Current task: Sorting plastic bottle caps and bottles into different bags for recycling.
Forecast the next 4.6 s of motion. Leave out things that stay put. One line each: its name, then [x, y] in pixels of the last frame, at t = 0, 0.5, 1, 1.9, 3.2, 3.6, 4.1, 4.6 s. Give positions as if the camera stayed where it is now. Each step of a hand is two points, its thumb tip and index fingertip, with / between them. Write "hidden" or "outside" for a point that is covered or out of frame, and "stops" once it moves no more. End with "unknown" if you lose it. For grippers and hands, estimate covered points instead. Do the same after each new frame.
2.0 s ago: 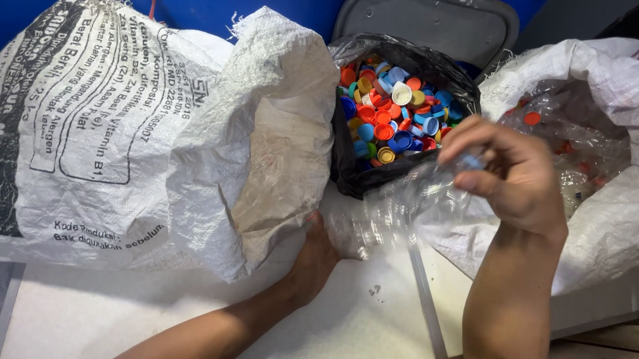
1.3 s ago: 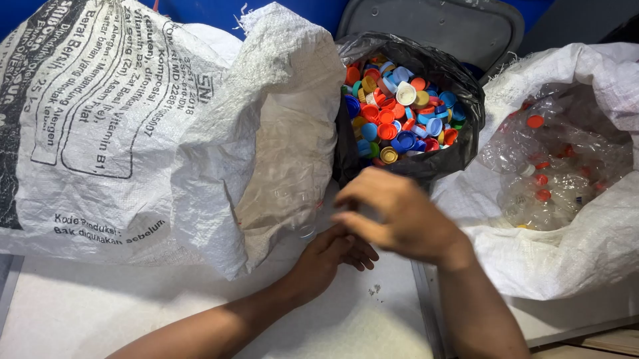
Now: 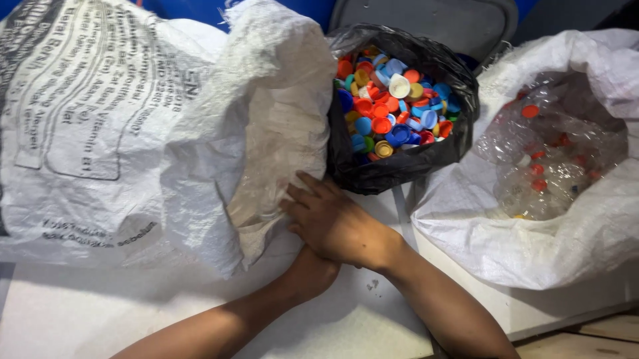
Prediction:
small clear bottle with red neck ring: hidden hidden hidden [339, 221] [346, 253] [349, 258] [366, 232] [273, 165]
red bottle cap: hidden hidden hidden [305, 200] [359, 210] hidden hidden hidden
left hand: [343, 254]/[356, 257] [347, 241]/[360, 242] [349, 242]/[361, 242] [338, 226]/[359, 221] [360, 252]/[374, 260] [362, 257]/[373, 263] [364, 262]/[371, 257] [367, 267]/[373, 263]
right hand: [294, 229]/[285, 202] [440, 155]/[442, 149] [471, 145]/[481, 120] [367, 264]/[351, 245] [363, 220]/[346, 210] [410, 137]/[409, 104] [381, 212]/[377, 198] [355, 161]/[352, 136]

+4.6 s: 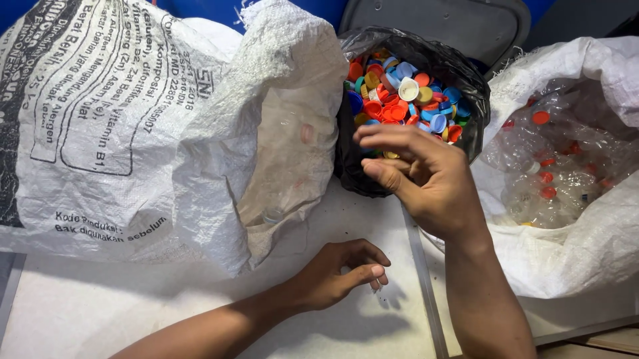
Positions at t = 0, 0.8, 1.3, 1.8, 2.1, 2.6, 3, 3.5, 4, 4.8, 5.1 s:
clear bottle with white neck ring: hidden hidden hidden [459, 153] [366, 220] [376, 257] [368, 253] [372, 244] [297, 158] [272, 174] [272, 174]
white bottle cap: hidden hidden hidden hidden [374, 175] [399, 207] [420, 179] hidden hidden hidden hidden
left hand: [378, 269]/[384, 266] [379, 264]/[384, 265] [380, 264]/[384, 266] [355, 231]/[382, 241] [354, 233]/[371, 232] [359, 267]/[379, 260] [350, 259]/[367, 258] [358, 255]/[373, 243] [366, 254]/[376, 234] [368, 255]/[378, 255] [372, 252]/[378, 248]
right hand: [374, 163]/[372, 138] [509, 153]/[520, 139] [486, 142]/[499, 127] [456, 212]/[441, 157] [378, 290]/[348, 261] [373, 208]/[386, 202] [419, 194]/[403, 177] [392, 214]/[384, 186] [330, 166]/[344, 140] [330, 208]/[319, 175] [542, 97]/[538, 85]

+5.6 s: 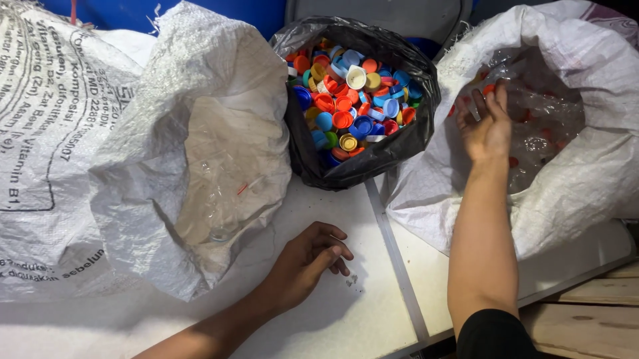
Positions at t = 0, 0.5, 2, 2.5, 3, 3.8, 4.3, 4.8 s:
small clear bottle with red neck ring: [504, 108] [553, 84] [338, 219] [344, 217] [341, 223] hidden hidden hidden
red bottle cap: [490, 91] [594, 74] [334, 182] [366, 151] hidden hidden hidden hidden
left hand: [337, 247]/[343, 241] [336, 246]/[341, 239] [342, 250]/[347, 253] [338, 249]/[350, 246] [334, 247]/[347, 236] [306, 231]/[296, 204] [309, 227]/[301, 202] [320, 234]/[325, 219]
right hand: [495, 96]/[504, 82] [581, 78]/[578, 82] [326, 192]/[334, 179] [380, 160]/[356, 134] [347, 213]/[326, 181] [235, 211]/[223, 150] [226, 197]/[221, 152] [356, 200]/[346, 155]

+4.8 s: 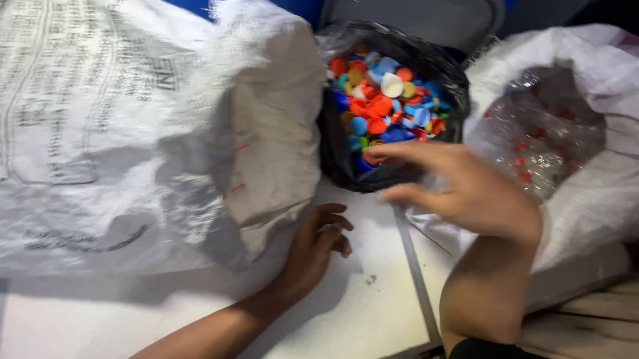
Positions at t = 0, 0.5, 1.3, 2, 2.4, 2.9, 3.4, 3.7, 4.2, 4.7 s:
small clear bottle with red neck ring: hidden hidden hidden hidden [502, 164] [407, 199] [341, 237] [341, 238] [350, 237] [347, 235]
orange-red bottle cap: hidden hidden hidden hidden [506, 129] [455, 180] [350, 205] [353, 211] [385, 192] hidden
left hand: [338, 225]/[343, 212] [344, 237]/[350, 226] [350, 235]/[355, 223] [352, 238]/[354, 225] [350, 240]/[354, 225] [351, 243]/[350, 215] [356, 244]/[352, 217] [352, 236]/[357, 228] [359, 242]/[361, 237] [357, 242]/[359, 228]
right hand: [388, 191]/[378, 147] [494, 135]/[508, 116] [478, 133]/[489, 120] [474, 151]/[482, 134] [490, 133]/[505, 123] [459, 177]/[462, 156] [330, 206]/[363, 199] [333, 214]/[364, 207] [388, 200]/[368, 182] [356, 230]/[340, 203]

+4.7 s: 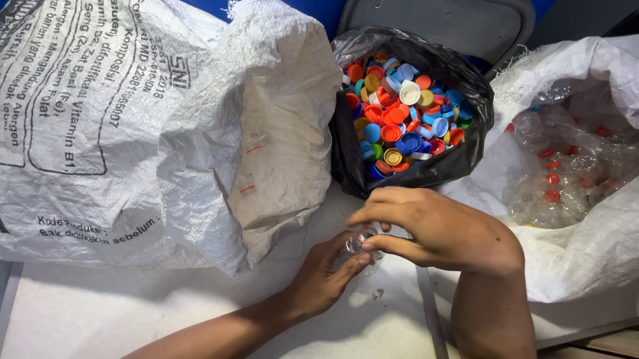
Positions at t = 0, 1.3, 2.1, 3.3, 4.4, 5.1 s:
small clear bottle with red neck ring: hidden hidden hidden hidden [418, 268] [358, 254]
orange-red bottle cap: hidden hidden hidden hidden [406, 259] [360, 227]
left hand: [370, 258]/[372, 243] [359, 251]/[329, 196] [344, 241]/[338, 202] [360, 245]/[360, 216] [372, 261]/[369, 224] [368, 264]/[365, 238]
right hand: [370, 247]/[354, 217] [439, 188]/[446, 147] [543, 175]/[551, 170] [462, 199]/[467, 166] [408, 279]/[408, 252] [343, 239]/[375, 223]

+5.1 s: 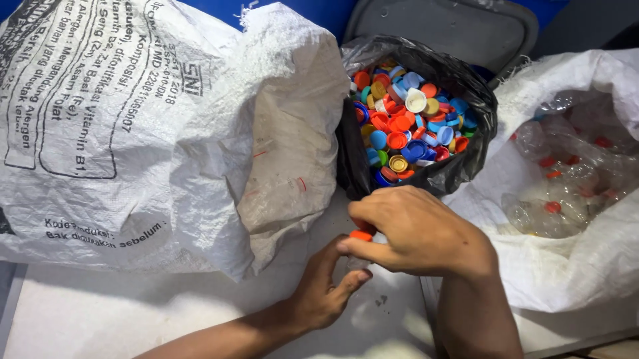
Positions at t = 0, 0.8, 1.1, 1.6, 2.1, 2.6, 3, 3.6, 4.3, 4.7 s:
small clear bottle with red neck ring: [356, 261] [368, 272] [361, 262] [353, 176] [313, 179] [273, 182] stops
orange-red bottle cap: [360, 236] [405, 185] hidden hidden hidden hidden hidden hidden hidden hidden
small clear bottle with red cap: hidden hidden hidden hidden hidden hidden hidden hidden [430, 161] [355, 241]
left hand: [367, 273]/[364, 245] [363, 280]/[372, 274] [359, 268]/[368, 252] [350, 254]/[365, 257] [347, 249]/[361, 259] [349, 250]/[363, 261] [350, 249]/[365, 261] [352, 248]/[366, 260] [358, 261]/[356, 225] [345, 250]/[350, 235]
right hand: [343, 248]/[375, 232] [418, 195]/[400, 169] [389, 212]/[374, 175] [368, 202]/[363, 167] [500, 151]/[508, 125] [495, 168]/[492, 156] [486, 154]/[504, 135] [490, 163]/[522, 143] [414, 210]/[455, 101] [348, 249]/[346, 193]

